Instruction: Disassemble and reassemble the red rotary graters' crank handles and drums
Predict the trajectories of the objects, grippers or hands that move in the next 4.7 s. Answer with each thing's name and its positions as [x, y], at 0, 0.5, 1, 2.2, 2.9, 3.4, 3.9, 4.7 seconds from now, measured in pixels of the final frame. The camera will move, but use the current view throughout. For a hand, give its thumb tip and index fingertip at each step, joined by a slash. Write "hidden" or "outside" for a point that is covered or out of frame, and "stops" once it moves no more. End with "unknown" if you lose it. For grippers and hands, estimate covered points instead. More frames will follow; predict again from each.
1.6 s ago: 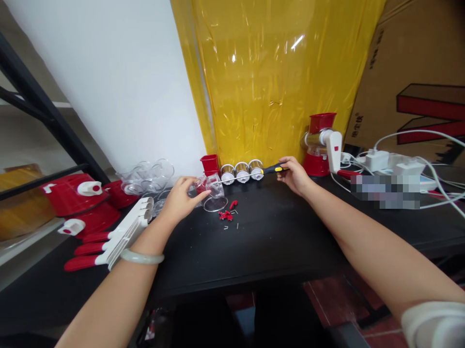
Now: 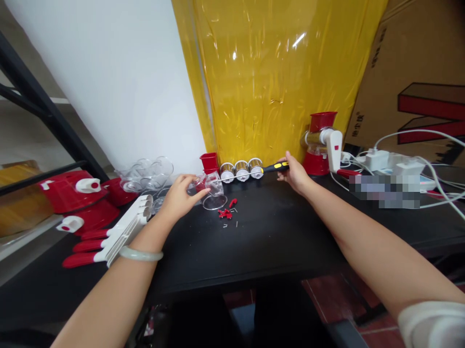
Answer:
left hand: [208, 191]/[200, 182] [209, 190]/[201, 182] [209, 191]/[200, 182] [208, 190]/[201, 182] [223, 190]/[201, 175] [220, 190]/[206, 179] stops

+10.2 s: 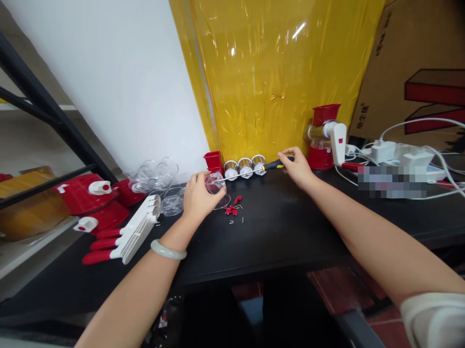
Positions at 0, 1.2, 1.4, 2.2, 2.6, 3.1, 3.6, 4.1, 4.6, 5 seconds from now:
right hand: [276, 152]/[283, 155] [283, 147]/[283, 157] [278, 151]/[283, 155] [282, 148]/[283, 157] [282, 148]/[283, 156] [282, 149]/[282, 158] [283, 148]/[282, 158] [282, 148]/[282, 159] [283, 148]/[283, 157] [282, 153]/[283, 153]

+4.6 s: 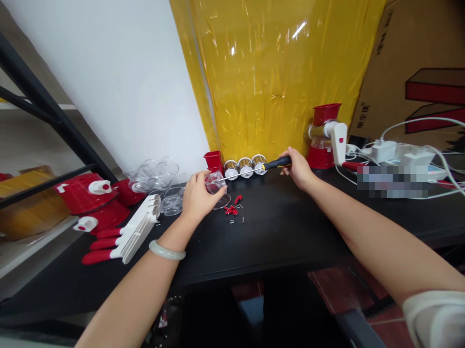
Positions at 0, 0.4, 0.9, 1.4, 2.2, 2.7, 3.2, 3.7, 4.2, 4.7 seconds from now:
black and yellow screwdriver: [270, 165] [270, 164] [270, 164] [270, 165] [271, 166] [271, 166] [271, 162] [268, 158] stops
right hand: [284, 148]/[283, 156] [282, 153]/[284, 152] [281, 155]/[284, 151] [280, 156]/[283, 153] [283, 147]/[282, 158] [284, 148]/[284, 156] [278, 150]/[285, 152] [281, 152]/[284, 147] [280, 146]/[282, 139] [281, 146]/[283, 141]

